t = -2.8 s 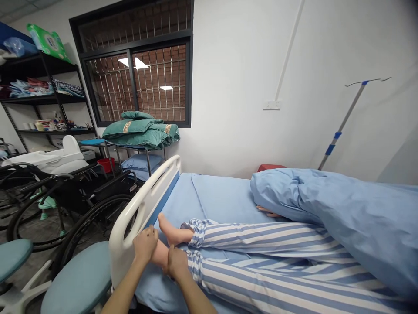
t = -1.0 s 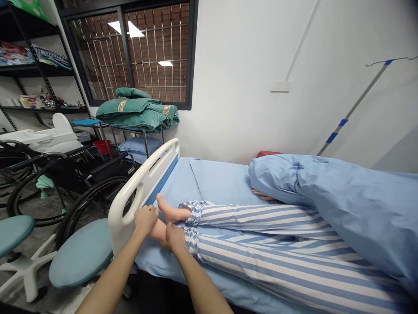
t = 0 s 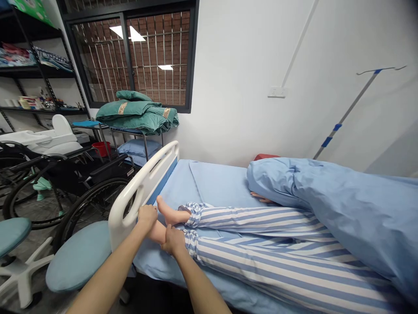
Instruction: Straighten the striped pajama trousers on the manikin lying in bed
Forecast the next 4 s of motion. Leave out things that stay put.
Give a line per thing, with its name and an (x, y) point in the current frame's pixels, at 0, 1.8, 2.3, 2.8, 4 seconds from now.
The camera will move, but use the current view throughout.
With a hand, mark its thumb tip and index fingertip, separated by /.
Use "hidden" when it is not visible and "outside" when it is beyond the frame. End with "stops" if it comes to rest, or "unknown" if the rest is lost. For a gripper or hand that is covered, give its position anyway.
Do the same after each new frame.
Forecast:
right hand: (164, 247)/(169, 231) (168, 222)/(168, 210) unknown

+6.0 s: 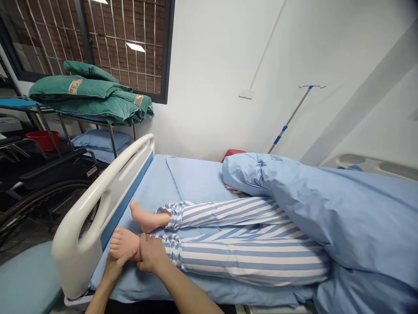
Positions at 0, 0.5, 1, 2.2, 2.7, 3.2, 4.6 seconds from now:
right hand: (140, 266)/(141, 243) (140, 266)/(141, 242) (140, 265)/(142, 241) (139, 264)/(142, 241) (135, 265)/(141, 243) (169, 244)/(164, 234) (201, 243)/(198, 242)

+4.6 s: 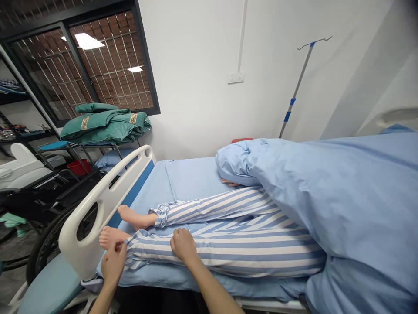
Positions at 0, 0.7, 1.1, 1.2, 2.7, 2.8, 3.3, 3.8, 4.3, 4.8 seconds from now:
manikin's right foot: (133, 218) (133, 218) (133, 218) (133, 218) (126, 205) (126, 212) stops
left hand: (124, 242)/(123, 243) (145, 223)/(147, 215) unknown
right hand: (174, 237)/(174, 237) (174, 237)/(175, 236) (175, 237)/(175, 237) (175, 237)/(175, 237) (175, 237)/(175, 237) (175, 238)/(175, 238) (176, 237)/(175, 239) (158, 214)/(161, 220) (155, 202)/(156, 210) (159, 198)/(160, 205)

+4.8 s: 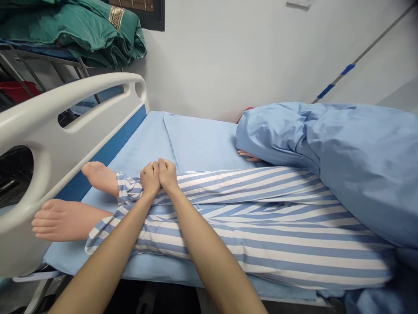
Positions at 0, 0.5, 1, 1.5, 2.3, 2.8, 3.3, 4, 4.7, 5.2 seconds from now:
blue and white striped pajama trousers: (245, 216) (247, 215) (252, 212) (248, 212) (248, 213) (251, 214) (258, 212) (242, 216) stops
left hand: (157, 164)/(160, 173) (160, 165)/(163, 174) (170, 158)/(170, 165) (173, 161)/(173, 171) (187, 159)/(187, 167) (192, 164)/(191, 172) (199, 151)/(202, 158) (211, 160)/(211, 169) (223, 158)/(226, 165) (227, 159)/(228, 167)
right hand: (161, 160)/(161, 171) (164, 160)/(163, 171) (174, 155)/(174, 166) (176, 156)/(174, 167) (192, 156)/(189, 167) (199, 158)/(195, 168) (212, 154)/(210, 165) (218, 158)/(218, 169) (231, 152)/(233, 161) (239, 155)/(239, 166)

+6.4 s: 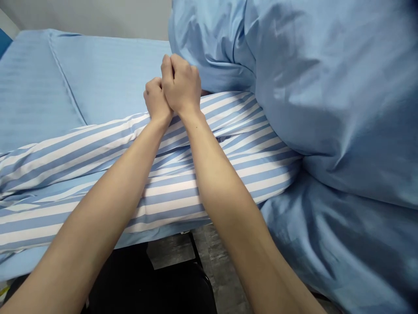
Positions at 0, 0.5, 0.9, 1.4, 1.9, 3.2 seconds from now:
blue and white striped pajama trousers: (176, 161) (178, 164) (166, 164) (146, 170) (141, 173) (168, 161)
right hand: (164, 59)/(169, 78) (195, 51)/(190, 72) unknown

